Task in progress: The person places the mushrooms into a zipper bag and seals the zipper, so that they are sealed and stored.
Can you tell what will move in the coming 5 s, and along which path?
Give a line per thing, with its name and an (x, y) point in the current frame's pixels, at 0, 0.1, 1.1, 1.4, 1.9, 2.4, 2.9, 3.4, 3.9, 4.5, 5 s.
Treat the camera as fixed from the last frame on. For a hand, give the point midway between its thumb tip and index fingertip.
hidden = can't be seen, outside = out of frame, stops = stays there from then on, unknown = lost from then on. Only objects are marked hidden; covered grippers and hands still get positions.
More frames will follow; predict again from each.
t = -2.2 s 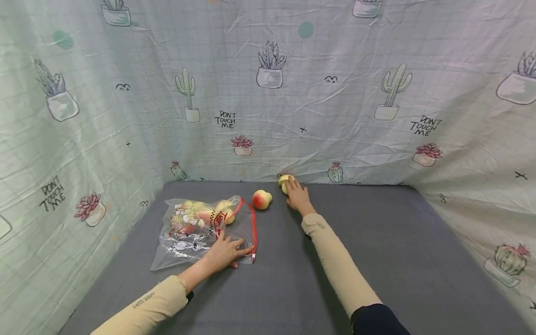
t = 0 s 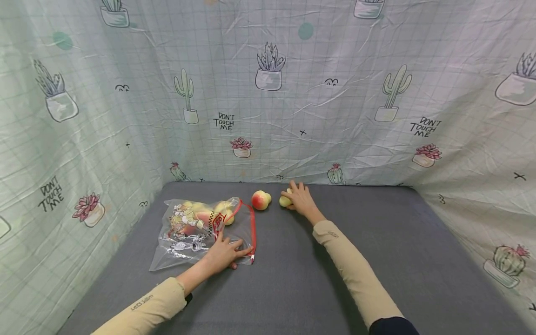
red and yellow toy mushroom: (288, 198) (288, 198) (286, 209) (284, 211) (282, 211) (276, 214) (271, 216) (259, 216) (252, 217) (248, 220) (247, 223)
right hand: (283, 200) (283, 201) (281, 212) (279, 213) (276, 215) (269, 217) (263, 218) (259, 217) (254, 221) (251, 223) (248, 225)

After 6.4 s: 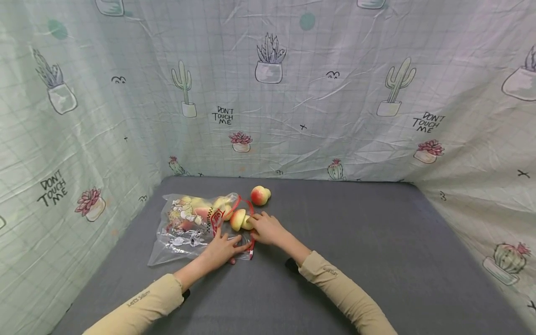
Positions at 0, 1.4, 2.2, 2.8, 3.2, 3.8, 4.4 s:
red and yellow toy mushroom: (240, 221) (234, 220) (231, 220) (229, 221) (227, 221) stops
right hand: (247, 228) (246, 230) (241, 229) (239, 231) (238, 231) (237, 230) (234, 228)

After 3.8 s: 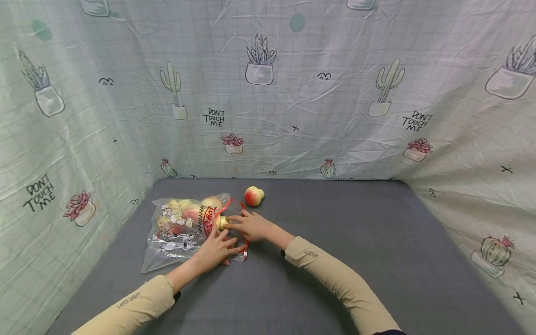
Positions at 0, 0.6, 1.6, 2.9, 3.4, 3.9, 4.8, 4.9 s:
right hand: (230, 232) (227, 229) (230, 229) (237, 226) (244, 223) (251, 216) (257, 199) (255, 198)

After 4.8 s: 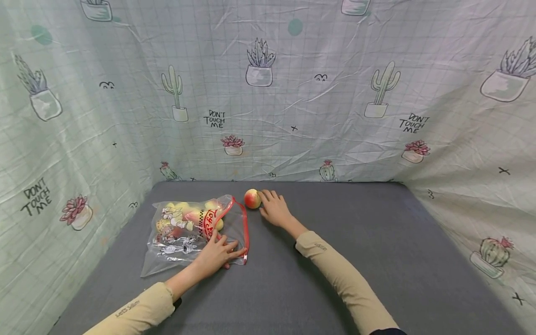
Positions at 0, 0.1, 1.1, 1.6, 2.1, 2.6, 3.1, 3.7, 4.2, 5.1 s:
red and yellow toy mushroom: (254, 198) (254, 198) (253, 198) (254, 198) (256, 202) (256, 203) (258, 204) (255, 210) (249, 215) (240, 219)
right hand: (257, 200) (256, 200) (252, 200) (253, 200) (254, 203) (254, 205) (256, 207) (252, 213) (247, 218) (238, 223)

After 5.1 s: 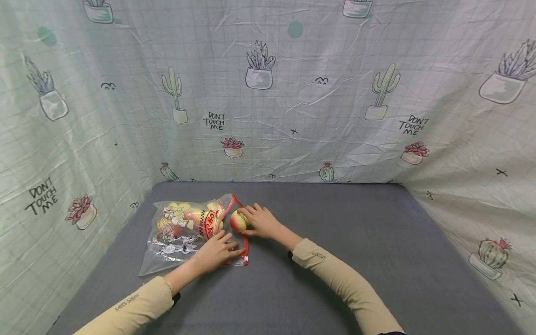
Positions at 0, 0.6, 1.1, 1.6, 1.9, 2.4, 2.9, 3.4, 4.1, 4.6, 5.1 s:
red and yellow toy mushroom: (240, 220) (234, 221) (233, 222) (234, 221) (234, 221) (233, 222) (231, 223) (229, 222) (226, 223) stops
right hand: (238, 223) (232, 224) (231, 223) (243, 224) (245, 225) (245, 227) (243, 227) (240, 228) (236, 231) stops

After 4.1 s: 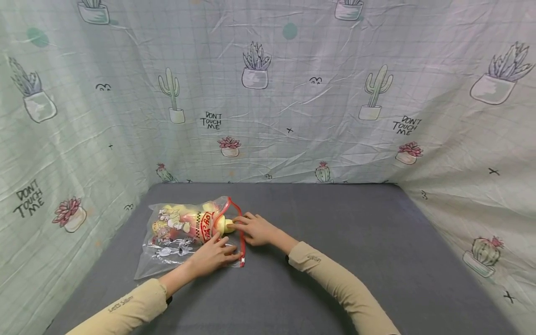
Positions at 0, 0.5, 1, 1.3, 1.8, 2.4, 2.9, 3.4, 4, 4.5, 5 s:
red and yellow toy mushroom: (223, 224) (220, 226) (219, 226) (218, 226) (217, 226) (214, 226) stops

